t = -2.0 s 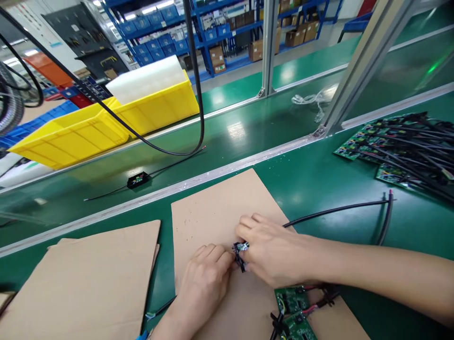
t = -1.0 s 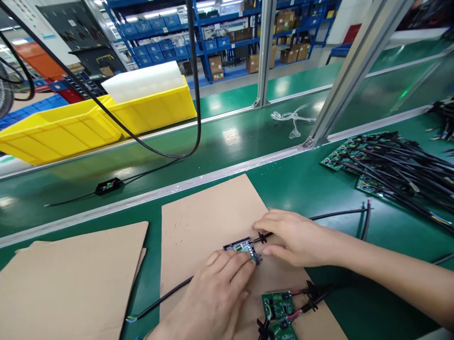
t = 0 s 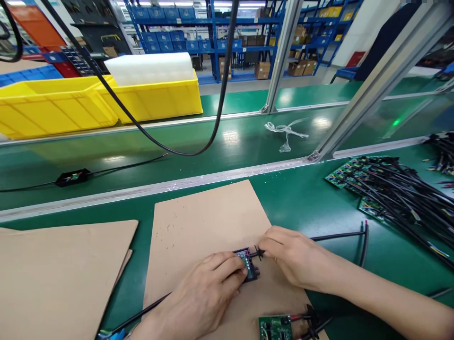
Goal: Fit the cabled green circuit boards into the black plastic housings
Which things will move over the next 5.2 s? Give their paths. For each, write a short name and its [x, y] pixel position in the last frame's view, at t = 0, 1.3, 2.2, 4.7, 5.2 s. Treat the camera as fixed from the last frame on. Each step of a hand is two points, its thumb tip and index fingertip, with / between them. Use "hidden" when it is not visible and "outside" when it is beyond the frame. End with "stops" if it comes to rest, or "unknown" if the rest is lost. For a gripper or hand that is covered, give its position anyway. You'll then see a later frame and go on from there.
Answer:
cabled green circuit board in black housing: [243, 265] [237, 261] [190, 158] [95, 178] [95, 178]
left hand: [233, 284]/[250, 277] [241, 304]/[262, 264] [193, 171]/[191, 150] unknown
right hand: [277, 256]/[264, 261] [262, 260]/[262, 266] [332, 179]/[325, 165] unknown

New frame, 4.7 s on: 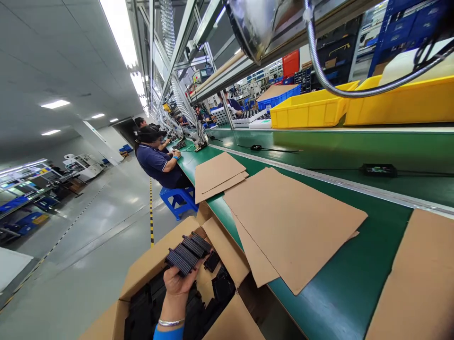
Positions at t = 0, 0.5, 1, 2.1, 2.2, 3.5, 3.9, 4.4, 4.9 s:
black plastic housing: [178, 263] outside outside outside outside hidden hidden outside hidden
black plastic housing: [186, 255] [300, 290] outside outside outside hidden outside outside outside
black plastic housing: [194, 247] [297, 273] outside outside outside outside outside stops
black plastic housing: [201, 242] [300, 255] outside outside outside outside outside outside outside
left hand: [192, 249]/[201, 237] outside outside outside outside outside outside unknown

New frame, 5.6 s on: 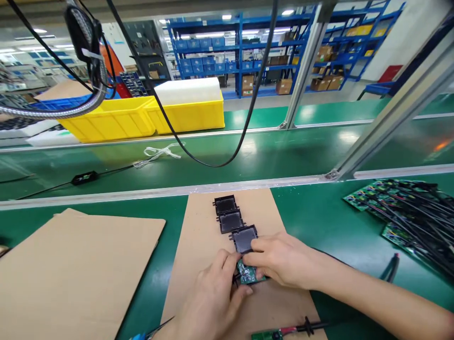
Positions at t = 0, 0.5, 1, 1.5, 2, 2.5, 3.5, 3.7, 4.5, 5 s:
cabled green circuit board: [248, 272] [244, 278] [244, 281] [248, 282] [247, 284] [249, 285] [239, 295] [250, 276] [245, 282] [244, 282]
black plastic housing: hidden [246, 282] [245, 284] [249, 285] [247, 288] [249, 287] [239, 298] [250, 279] [246, 285] [245, 286]
left hand: [239, 285]/[242, 259] [232, 296]/[240, 265] [226, 290]/[230, 297] [221, 290]/[235, 276] [223, 287]/[233, 278] [221, 292]/[232, 294] [216, 292]/[234, 292] [234, 305]/[251, 295] [246, 309]/[254, 298] [243, 304]/[247, 299]
right hand: [256, 270]/[254, 267] [253, 277]/[254, 281] [253, 281]/[255, 286] [251, 276]/[256, 284] [249, 279]/[255, 284] [251, 276]/[257, 286] [243, 331]/[248, 315] [273, 283]/[259, 266] [278, 281]/[284, 293] [270, 294]/[274, 300]

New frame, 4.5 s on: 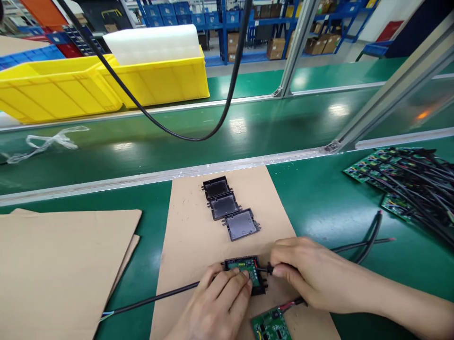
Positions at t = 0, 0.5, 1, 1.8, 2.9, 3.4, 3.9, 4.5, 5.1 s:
cabled green circuit board: [243, 274] [239, 273] [242, 274] [249, 273] [247, 282] [251, 291] [262, 243] [157, 160] [157, 160]
black plastic housing: [245, 276] [240, 276] [242, 277] [249, 276] [248, 284] [251, 292] [262, 246] [157, 161] [157, 161]
left hand: [246, 304]/[254, 287] [242, 298]/[246, 288] [238, 300]/[252, 276] [234, 298]/[255, 270] [248, 302]/[257, 268] [232, 307]/[236, 257] [221, 287]/[221, 261] [214, 193]/[214, 187] [273, 334]/[266, 335]
right hand: [279, 268]/[286, 281] [270, 280]/[275, 287] [268, 279]/[265, 280] [265, 271]/[271, 276] [282, 274]/[271, 265] [278, 269]/[269, 267] [297, 218]/[289, 225] [273, 177]/[266, 181] [300, 307]/[304, 326]

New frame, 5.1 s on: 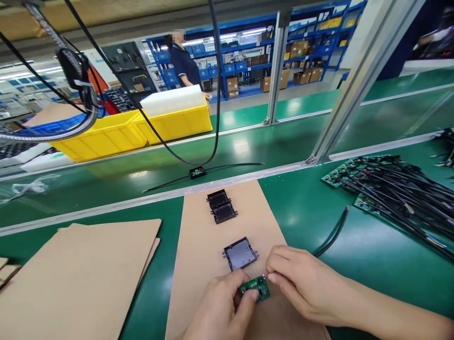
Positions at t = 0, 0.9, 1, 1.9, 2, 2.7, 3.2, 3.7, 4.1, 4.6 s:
cabled green circuit board: [255, 288] [237, 260] [237, 262] [237, 267] [236, 266] [235, 267] [237, 258] [243, 264] [242, 262] [241, 269]
black plastic housing: [240, 254] [238, 263] [237, 264] [237, 267] [237, 267] [236, 267] [237, 260] [243, 264] [241, 263] [241, 269]
left hand: [256, 295]/[253, 300] [230, 275]/[229, 251] [230, 278]/[230, 253] [222, 269]/[219, 284] [225, 268]/[217, 283] [210, 276]/[223, 261] [220, 282]/[234, 271] [231, 277]/[244, 267] [234, 279]/[245, 268] [232, 281]/[245, 275]
right hand: [274, 273]/[276, 284] [242, 255]/[240, 254] [244, 261]/[244, 257] [242, 260]/[244, 264] [241, 259]/[244, 263] [239, 264]/[234, 258] [234, 273]/[237, 253] [248, 278]/[243, 259] [269, 244]/[261, 244] [258, 261]/[262, 272]

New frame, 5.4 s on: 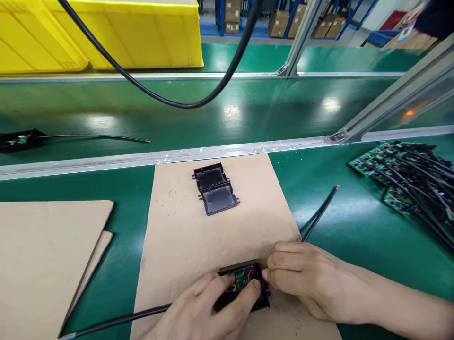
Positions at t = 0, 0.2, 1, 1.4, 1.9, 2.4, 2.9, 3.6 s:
cabled green circuit board: [243, 284] [245, 283] [247, 288] [246, 288] [251, 287] [245, 287] [188, 119] [180, 121]
black plastic housing: [243, 287] [245, 287] [247, 292] [246, 291] [251, 289] [246, 289] [188, 120] [180, 123]
black plastic housing: [219, 198] [219, 198] [219, 198] [219, 198] [219, 198] [219, 198] [219, 198] [224, 230]
black plastic housing: [210, 177] [210, 177] [210, 177] [210, 177] [210, 177] [210, 177] [210, 177] [219, 208]
left hand: [237, 301]/[254, 285] [236, 298]/[256, 282] [246, 312]/[254, 306] [262, 328]/[262, 288] [234, 315]/[261, 278] [240, 316]/[251, 272] [183, 132]/[177, 108] [224, 234]/[229, 194]
right hand: [281, 278]/[281, 299] [280, 278]/[280, 297] [275, 284]/[272, 287] [285, 278]/[270, 282] [283, 285]/[272, 285] [277, 282]/[271, 290] [334, 115]/[319, 108] [387, 174]/[396, 171]

